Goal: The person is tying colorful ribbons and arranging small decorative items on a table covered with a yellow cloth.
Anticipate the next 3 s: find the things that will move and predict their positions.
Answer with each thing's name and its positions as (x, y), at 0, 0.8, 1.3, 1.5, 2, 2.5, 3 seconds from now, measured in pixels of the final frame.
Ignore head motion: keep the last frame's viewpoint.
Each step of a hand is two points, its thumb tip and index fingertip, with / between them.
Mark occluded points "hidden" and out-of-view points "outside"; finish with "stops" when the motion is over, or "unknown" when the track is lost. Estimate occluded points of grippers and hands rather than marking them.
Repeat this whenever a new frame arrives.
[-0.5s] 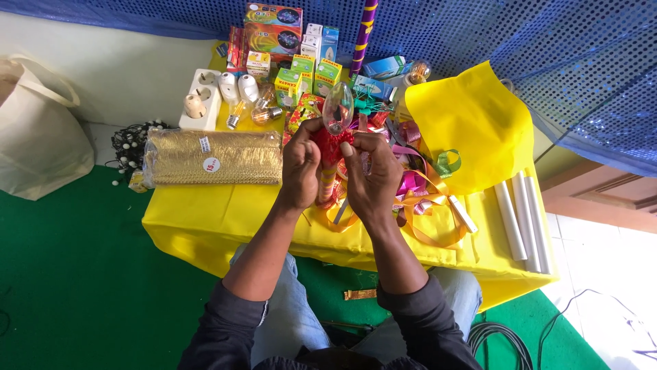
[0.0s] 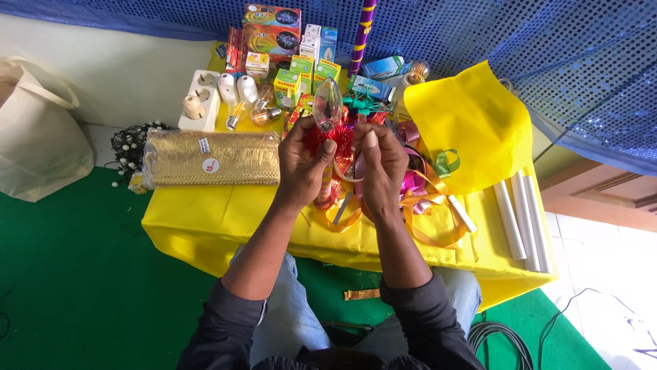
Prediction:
candle bulb on ribbon-wrapped stick: (325, 144) (325, 139) (319, 138) (317, 139) (312, 142) (311, 141) (314, 145)
shiny red fringe ribbon: (336, 138) (343, 131) (340, 125) (338, 124) (333, 130) (328, 130) (334, 130)
left hand: (338, 141)/(333, 126) (316, 123)/(331, 103) (341, 123)/(339, 117) (344, 126)/(342, 126) (334, 131)/(334, 132) (331, 129)/(333, 135) (337, 132)/(336, 133)
right hand: (372, 132)/(356, 127) (364, 126)/(356, 128) (362, 124)/(355, 119) (359, 126)/(355, 118) (339, 153)/(333, 148) (343, 145)/(336, 138) (345, 140)/(340, 140)

